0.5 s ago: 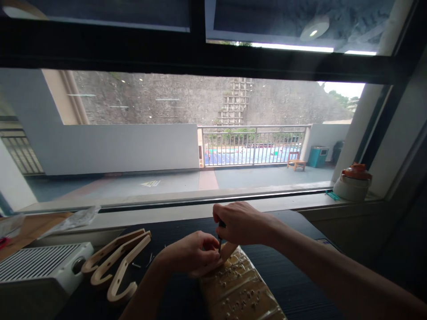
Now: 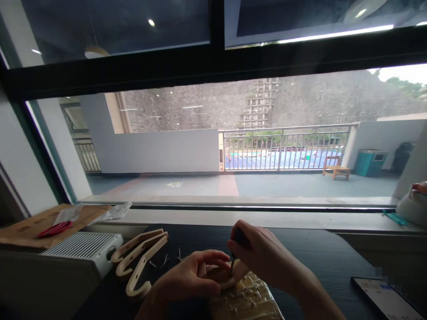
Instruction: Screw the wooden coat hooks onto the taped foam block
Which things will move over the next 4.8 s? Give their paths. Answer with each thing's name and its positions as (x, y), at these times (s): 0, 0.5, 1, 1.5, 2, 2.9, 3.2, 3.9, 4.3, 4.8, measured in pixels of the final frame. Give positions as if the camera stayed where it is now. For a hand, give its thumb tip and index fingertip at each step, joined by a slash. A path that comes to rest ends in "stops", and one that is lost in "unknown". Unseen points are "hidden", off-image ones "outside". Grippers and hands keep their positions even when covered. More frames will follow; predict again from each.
left hand: (219, 290)/(230, 258) (219, 282)/(229, 261) (220, 279)/(229, 266) (219, 280)/(228, 278) stops
right hand: (232, 241)/(237, 245) (231, 239)/(236, 241) stops

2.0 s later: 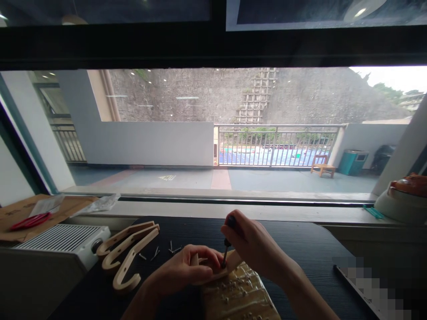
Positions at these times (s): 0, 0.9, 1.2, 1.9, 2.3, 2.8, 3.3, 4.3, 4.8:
left hand: (214, 274)/(224, 270) (213, 274)/(224, 269) (213, 274)/(223, 271) (212, 277)/(221, 270) (213, 275)/(222, 270) (213, 275)/(222, 269) (213, 276)/(222, 268) (216, 266)/(227, 251) (217, 269)/(223, 273)
right hand: (227, 229)/(230, 232) (227, 228)/(230, 232) (226, 228)/(230, 232) (227, 227)/(231, 231) (226, 227)/(231, 231) (227, 227)/(230, 232) (228, 228)/(230, 233) (230, 234)/(233, 234) (227, 239)/(227, 239)

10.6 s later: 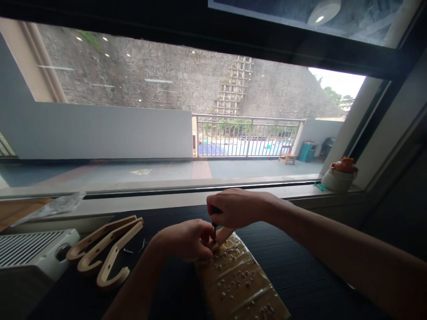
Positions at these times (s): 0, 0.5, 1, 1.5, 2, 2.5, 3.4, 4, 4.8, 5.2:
black-handled screwdriver: (215, 222) (215, 221) (217, 221) (214, 221) (215, 222) (215, 221) (219, 219) (220, 218) (220, 219) (231, 207)
right hand: (216, 219)/(214, 218) (216, 219)/(213, 216) (219, 218)/(216, 216) (213, 215)/(214, 213) (213, 218)/(214, 218) (214, 217)/(215, 217) (216, 213)/(219, 215) (218, 213)/(221, 214) (219, 212)/(221, 214) (230, 200)/(232, 204)

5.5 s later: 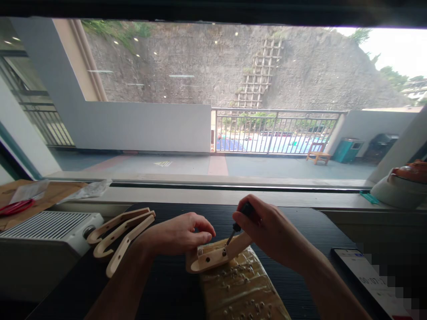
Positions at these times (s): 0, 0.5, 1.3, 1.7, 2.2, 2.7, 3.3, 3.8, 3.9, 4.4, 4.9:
black-handled screwdriver: (239, 223) (234, 228) (223, 232) (220, 235) (221, 236) (220, 237) (223, 235) stops
wooden coat hook: (221, 254) (218, 255) (226, 254) (228, 253) (228, 251) (227, 254) (228, 252) stops
left hand: (212, 236)/(218, 241) (214, 242)/(219, 250) (220, 255)/(221, 261) (223, 251)/(221, 259) (222, 252)/(223, 256) (224, 252)/(223, 254) (221, 253)/(219, 261) stops
right hand: (236, 215)/(241, 219) (232, 220)/(236, 223) (222, 228)/(222, 226) (219, 237)/(220, 232) (221, 234)/(221, 232) (219, 233)/(219, 230) (220, 228)/(222, 227) (222, 228)/(221, 222) (221, 226)/(222, 222) (225, 226)/(225, 225) (227, 228)/(225, 227)

